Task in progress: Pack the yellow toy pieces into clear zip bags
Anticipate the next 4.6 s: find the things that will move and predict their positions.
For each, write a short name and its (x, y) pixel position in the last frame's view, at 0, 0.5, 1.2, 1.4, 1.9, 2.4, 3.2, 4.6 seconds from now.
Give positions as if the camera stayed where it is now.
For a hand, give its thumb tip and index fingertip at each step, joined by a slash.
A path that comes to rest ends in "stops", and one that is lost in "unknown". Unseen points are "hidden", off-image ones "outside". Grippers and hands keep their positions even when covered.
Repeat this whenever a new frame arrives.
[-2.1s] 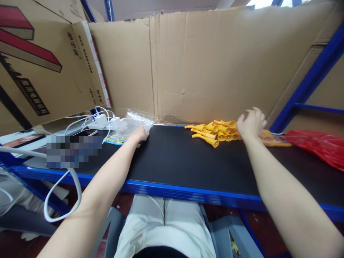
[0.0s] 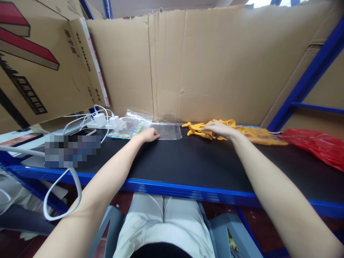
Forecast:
clear zip bag with colorful header: (162, 132) (161, 133) (162, 131) (162, 131) (162, 132) (166, 134) (168, 136) (171, 137)
yellow toy hammer: (201, 134) (183, 137) (184, 141) (184, 140) (182, 136) (177, 137) (171, 137) (165, 137)
left hand: (159, 137)/(158, 139) (155, 136)/(155, 139) (172, 139)/(168, 140) (172, 140)/(167, 140) (171, 138)/(169, 140) (172, 133)/(169, 135) (145, 132)/(148, 128) (160, 130)/(163, 125)
right hand: (202, 129)/(205, 134) (188, 139)/(187, 137) (196, 148)/(197, 143) (196, 147)/(199, 143) (193, 141)/(196, 140) (181, 143)/(184, 140) (181, 140)/(183, 139) (186, 138)/(182, 134)

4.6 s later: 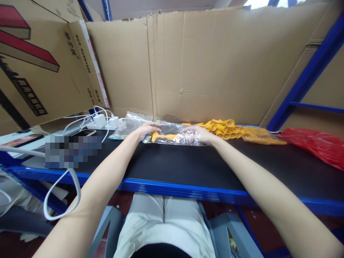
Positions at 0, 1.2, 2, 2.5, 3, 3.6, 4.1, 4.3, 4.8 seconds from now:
clear zip bag with colorful header: (170, 137) (165, 135) (169, 141) (171, 140) (177, 142) stops
yellow toy hammer: (164, 137) (155, 136) (159, 141) (159, 142) (162, 143) (165, 144) stops
yellow toy tool: hidden (201, 129) (177, 137) (174, 139) (175, 137) (172, 135) stops
left hand: (159, 131)/(162, 126) (148, 133)/(150, 128) (154, 135)/(159, 131) (156, 129)/(157, 123) unknown
right hand: (185, 138)/(181, 134) (205, 134)/(207, 133) (184, 140)/(183, 138) (184, 143)/(180, 139) (181, 140)/(180, 136) (180, 138)/(180, 136) (179, 145)/(175, 144) (177, 145)/(175, 145) (176, 144)/(174, 144)

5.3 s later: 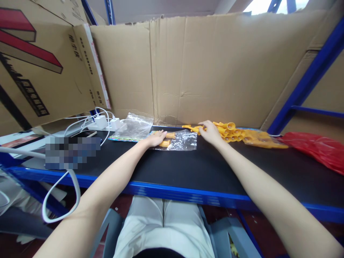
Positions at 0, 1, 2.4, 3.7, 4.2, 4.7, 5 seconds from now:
yellow toy hammer: (195, 129) (195, 131) (195, 139) (189, 138) (184, 138) (175, 135) (174, 136)
right hand: (200, 128)/(197, 126) (197, 132)/(200, 128) (197, 142)/(199, 143) (191, 139)/(194, 142) (187, 136)/(189, 136) (187, 135)/(186, 134) (184, 141)/(183, 134)

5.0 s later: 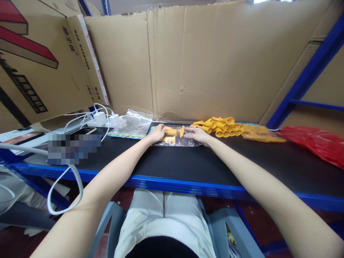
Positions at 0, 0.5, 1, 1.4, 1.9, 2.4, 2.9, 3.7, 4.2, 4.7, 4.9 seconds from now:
yellow toy hammer: hidden hidden hidden hidden (204, 125) (205, 127) (211, 116) (198, 138) (190, 134) (184, 135) (179, 137)
left hand: (165, 127)/(166, 127) (168, 132)/(167, 131) (168, 133)/(168, 134) (168, 132)/(168, 134) (166, 132)/(166, 133) (165, 132)/(164, 132) (165, 131)/(164, 132) (165, 131)/(164, 132) (165, 131)/(165, 131) stops
right hand: (184, 136)/(183, 129) (181, 139)/(178, 139) (185, 134)/(188, 137) (185, 137)/(185, 137) (201, 127)/(200, 126) (201, 128)/(203, 125) (206, 113)/(212, 110) (200, 140)/(201, 139) (196, 137)/(197, 136) (185, 138)/(186, 137) (185, 137)/(184, 136)

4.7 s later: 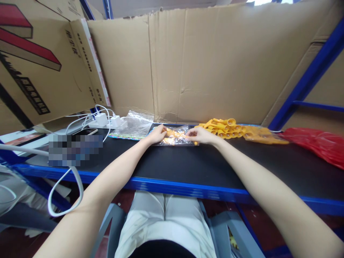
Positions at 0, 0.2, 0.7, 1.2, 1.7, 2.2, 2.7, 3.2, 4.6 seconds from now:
yellow toy hammer: (185, 136) (180, 138) (175, 139) (173, 138) hidden hidden hidden hidden hidden
yellow toy horn: hidden hidden hidden hidden hidden (206, 129) (199, 133) (197, 134) (185, 135)
left hand: (166, 132)/(167, 131) (166, 129)/(167, 129) (162, 124)/(163, 127) (162, 124)/(163, 127) (166, 132)/(166, 133) (165, 133)/(166, 134) (164, 132)/(164, 133) (164, 132)/(164, 133) (171, 131)/(172, 129)
right hand: (187, 140)/(187, 139) (186, 139)/(185, 137) (186, 137)/(192, 143) (183, 136)/(179, 134) (185, 135)/(184, 133) (206, 133)/(205, 132) (202, 137)/(193, 133) (200, 136)/(195, 135) (186, 137)/(181, 133)

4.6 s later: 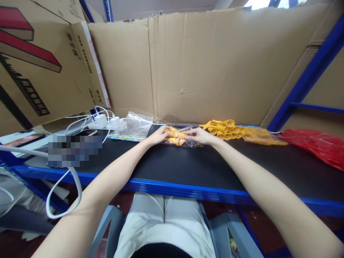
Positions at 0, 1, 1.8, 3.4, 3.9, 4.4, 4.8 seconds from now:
clear zip bag with colorful header: (177, 137) (177, 137) (176, 138) (176, 135) (174, 140) (178, 145) (178, 149)
left hand: (170, 132)/(172, 131) (172, 132)/(173, 131) (170, 127)/(171, 127) (166, 130)/(166, 134) stops
right hand: (185, 138)/(181, 134) (189, 134)/(190, 134) (185, 134)/(183, 133) (187, 133)/(188, 134) (193, 130)/(197, 137) (194, 133)/(194, 132) (189, 134)/(190, 133)

